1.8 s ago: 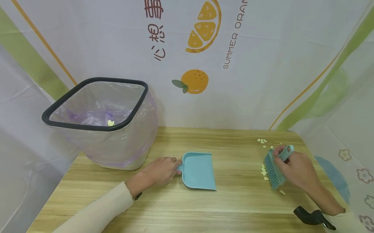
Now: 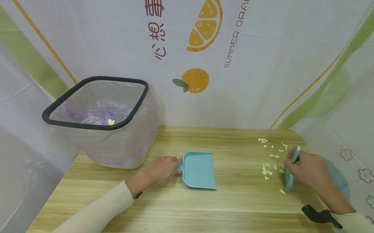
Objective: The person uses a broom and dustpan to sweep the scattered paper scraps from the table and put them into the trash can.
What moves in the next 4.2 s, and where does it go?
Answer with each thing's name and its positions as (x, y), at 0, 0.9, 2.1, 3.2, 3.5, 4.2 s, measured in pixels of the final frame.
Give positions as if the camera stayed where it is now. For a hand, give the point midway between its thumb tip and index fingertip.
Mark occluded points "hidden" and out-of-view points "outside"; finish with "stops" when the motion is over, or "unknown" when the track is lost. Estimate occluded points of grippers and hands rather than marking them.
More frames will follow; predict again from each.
small teal hand broom: (290, 172) (278, 168) (272, 157) (270, 168) (265, 167) (245, 162)
pile of yellow paper scraps: (267, 171) (263, 168) (258, 164) (253, 168) (254, 169) (240, 166)
right hand: (289, 159) (277, 157) (268, 147) (265, 155) (262, 153) (238, 151)

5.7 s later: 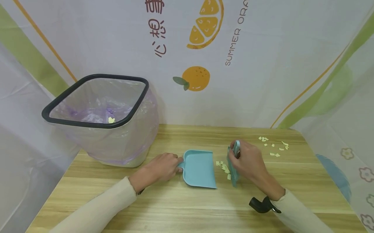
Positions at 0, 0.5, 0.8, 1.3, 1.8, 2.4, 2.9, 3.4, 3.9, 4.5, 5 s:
light blue dustpan: (199, 169) (199, 169) (199, 169) (199, 169) (199, 169) (199, 169) (198, 169) (199, 168) (200, 167) (199, 163) (199, 157)
small teal hand broom: (233, 165) (224, 162) (217, 161) (226, 162) (218, 163) (209, 161) (222, 162) (228, 164) stops
pile of yellow paper scraps: (224, 168) (219, 167) (212, 166) (211, 167) (211, 166) (203, 167) (203, 167) (204, 166) (205, 165) (204, 161) (204, 156)
left hand: (178, 167) (179, 167) (179, 167) (178, 167) (178, 167) (178, 167) (178, 167) (179, 167) (179, 164) (177, 161) (175, 157)
right hand: (228, 151) (219, 150) (213, 151) (221, 150) (212, 150) (203, 147) (218, 147) (225, 150) stops

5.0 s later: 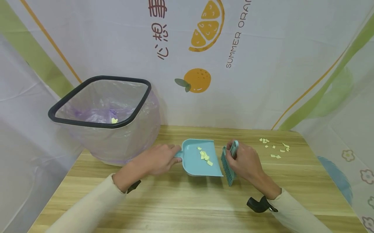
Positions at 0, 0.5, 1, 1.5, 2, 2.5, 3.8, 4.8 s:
light blue dustpan: (200, 158) (201, 156) (202, 147) (199, 138) (182, 120) (146, 97) (96, 94) (104, 98)
pile of yellow paper scraps: (205, 156) (207, 153) (208, 144) (207, 136) (190, 117) (154, 94) (104, 91) hidden
left hand: (177, 158) (177, 155) (176, 148) (169, 139) (150, 125) (114, 105) (62, 99) (66, 95)

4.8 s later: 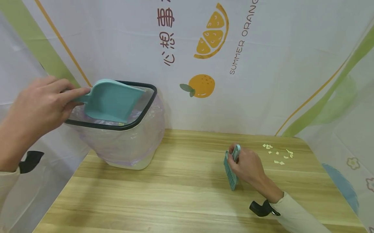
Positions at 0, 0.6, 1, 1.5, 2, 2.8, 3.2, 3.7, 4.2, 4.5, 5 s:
light blue dustpan: (113, 102) (105, 87) (110, 85) (135, 96) (160, 109) (197, 144) (201, 158) (202, 167) (202, 170) stops
left hand: (77, 98) (71, 92) (78, 93) (104, 105) (128, 118) (168, 144) (176, 157) (180, 164) (182, 166) stops

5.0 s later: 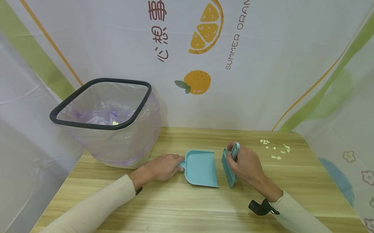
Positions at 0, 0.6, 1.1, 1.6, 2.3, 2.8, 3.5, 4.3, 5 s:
small teal hand broom: (229, 166) (258, 151) (291, 137) (288, 138) (272, 138) (266, 144) (267, 155) (288, 158) (280, 158)
pile of yellow paper scraps: (275, 148) (275, 148) (275, 148) (275, 148) (271, 148) (266, 151) (265, 163) stops
right hand: (225, 152) (256, 139) (291, 131) (286, 133) (269, 133) (264, 141) (267, 150) (285, 144) (273, 146)

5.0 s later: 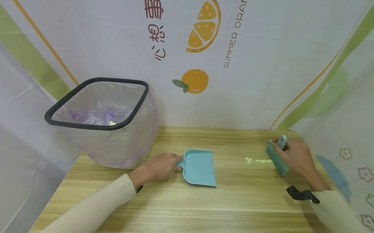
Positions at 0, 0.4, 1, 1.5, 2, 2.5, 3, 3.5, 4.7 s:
small teal hand broom: (278, 157) (271, 156) (261, 157) (253, 159) (245, 160) (236, 161) (244, 160) (236, 161) (230, 160)
pile of yellow paper scraps: (261, 162) (258, 162) (252, 162) (244, 163) (237, 165) (228, 166) (226, 166) (226, 167) (222, 166)
right hand: (271, 144) (265, 144) (254, 146) (246, 149) (237, 149) (229, 149) (239, 146) (231, 147) (222, 148)

